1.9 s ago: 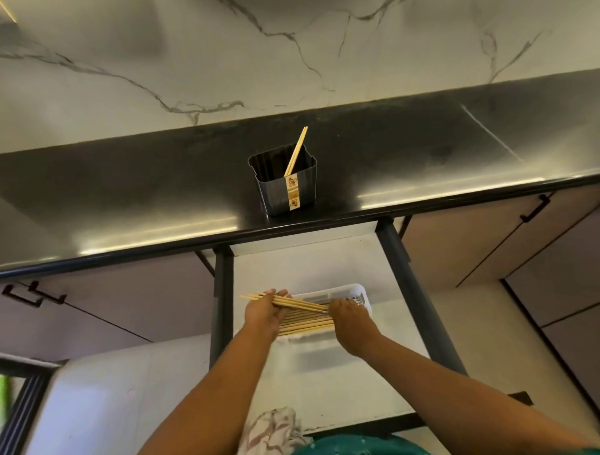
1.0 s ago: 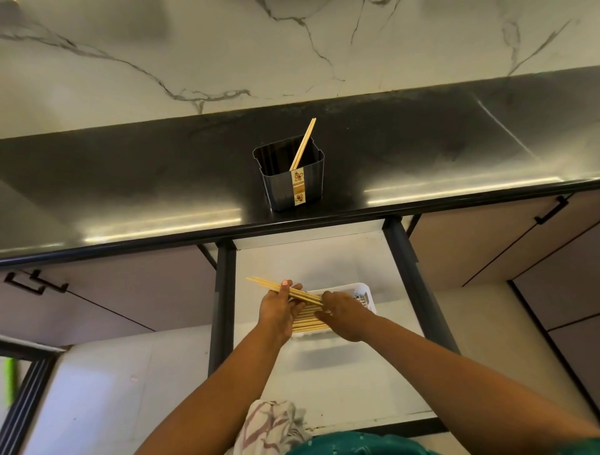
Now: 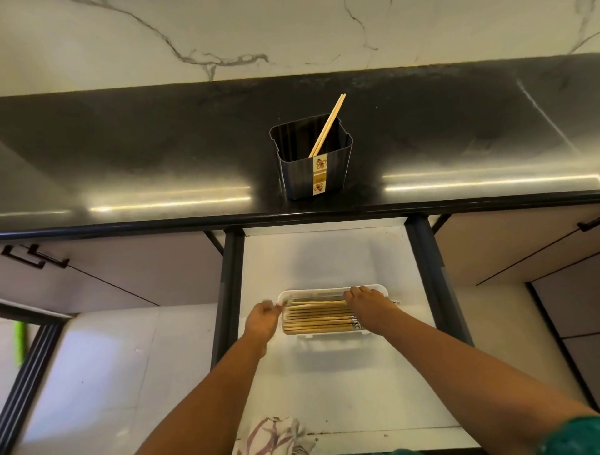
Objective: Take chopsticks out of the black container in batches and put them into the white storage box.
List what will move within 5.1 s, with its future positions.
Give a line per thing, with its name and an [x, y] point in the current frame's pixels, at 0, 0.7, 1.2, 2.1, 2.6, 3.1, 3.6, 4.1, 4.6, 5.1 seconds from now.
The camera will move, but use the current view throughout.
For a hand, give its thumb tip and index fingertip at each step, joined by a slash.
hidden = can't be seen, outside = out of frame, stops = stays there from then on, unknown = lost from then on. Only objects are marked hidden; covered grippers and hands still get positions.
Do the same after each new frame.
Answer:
pair of wooden chopsticks: [320, 143] [320, 143] [320, 143] [320, 143] [320, 143] [319, 142] [316, 106] [352, 149] [318, 240] [331, 316]
left hand: [278, 306]/[277, 306] [288, 311]/[285, 307] [290, 304]/[285, 306] [290, 299]/[286, 302] [312, 225]/[295, 204] [296, 132]/[292, 120] [295, 125]/[291, 109] [342, 163]/[347, 161] [324, 244]/[321, 239] [300, 307]/[302, 308]
right hand: [360, 309]/[347, 292] [346, 318]/[336, 303] [336, 315]/[340, 303] [389, 284]/[380, 296] [319, 229]/[331, 204] [301, 115]/[303, 125] [310, 81]/[309, 81] [365, 113]/[336, 115] [346, 240]/[335, 233] [369, 337]/[357, 313]

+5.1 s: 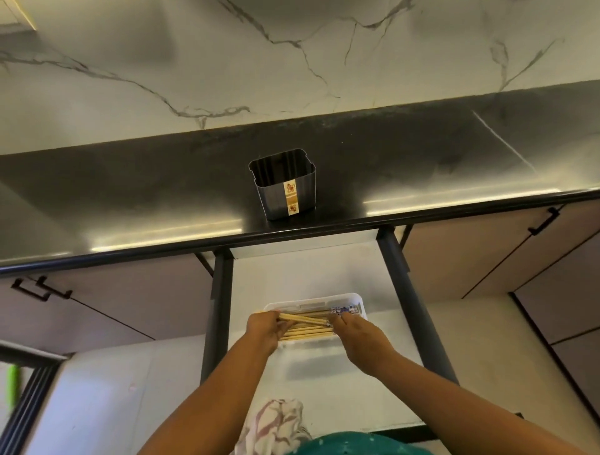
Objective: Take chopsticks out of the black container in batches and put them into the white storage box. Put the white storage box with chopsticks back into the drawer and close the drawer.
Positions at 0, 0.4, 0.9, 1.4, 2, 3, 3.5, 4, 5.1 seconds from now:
white storage box: [316, 317] [316, 317] [313, 318] [313, 320] [314, 319] [316, 320] [314, 320] [313, 316] [310, 370]
kitchen drawer with black handle: [321, 338] [321, 338] [321, 338] [321, 338] [321, 338] [321, 338] [321, 338] [321, 338] [321, 394]
left hand: [280, 313]/[282, 313] [269, 330]/[270, 327] [275, 329]/[271, 328] [269, 333]/[269, 329] [269, 332]/[261, 322] [269, 328]/[255, 315] [268, 317]/[264, 317] [273, 325]/[272, 324] outside
right hand: [342, 334]/[330, 314] [360, 324]/[344, 311] [353, 319]/[342, 307] [345, 321]/[334, 311] [367, 299]/[369, 296] [369, 290]/[359, 304] [361, 292]/[362, 302] [360, 313]/[358, 309] outside

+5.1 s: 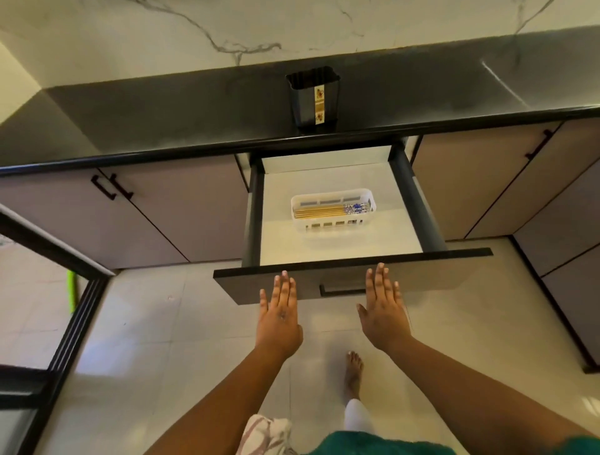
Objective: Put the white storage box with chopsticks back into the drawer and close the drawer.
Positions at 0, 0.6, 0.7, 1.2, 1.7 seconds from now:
white storage box: [333, 208] [326, 165] [325, 146] hidden hidden
kitchen drawer with black handle: [339, 227] [332, 180] [329, 163] [327, 161] [323, 160]
left hand: [291, 313]/[288, 275] [286, 247]/[282, 213] [286, 227]/[280, 197] [301, 185]/[291, 160] [309, 172]/[296, 153]
right hand: [358, 303]/[374, 270] [346, 235]/[360, 208] [342, 214]/[355, 190] [344, 175]/[351, 158] [334, 166]/[336, 168]

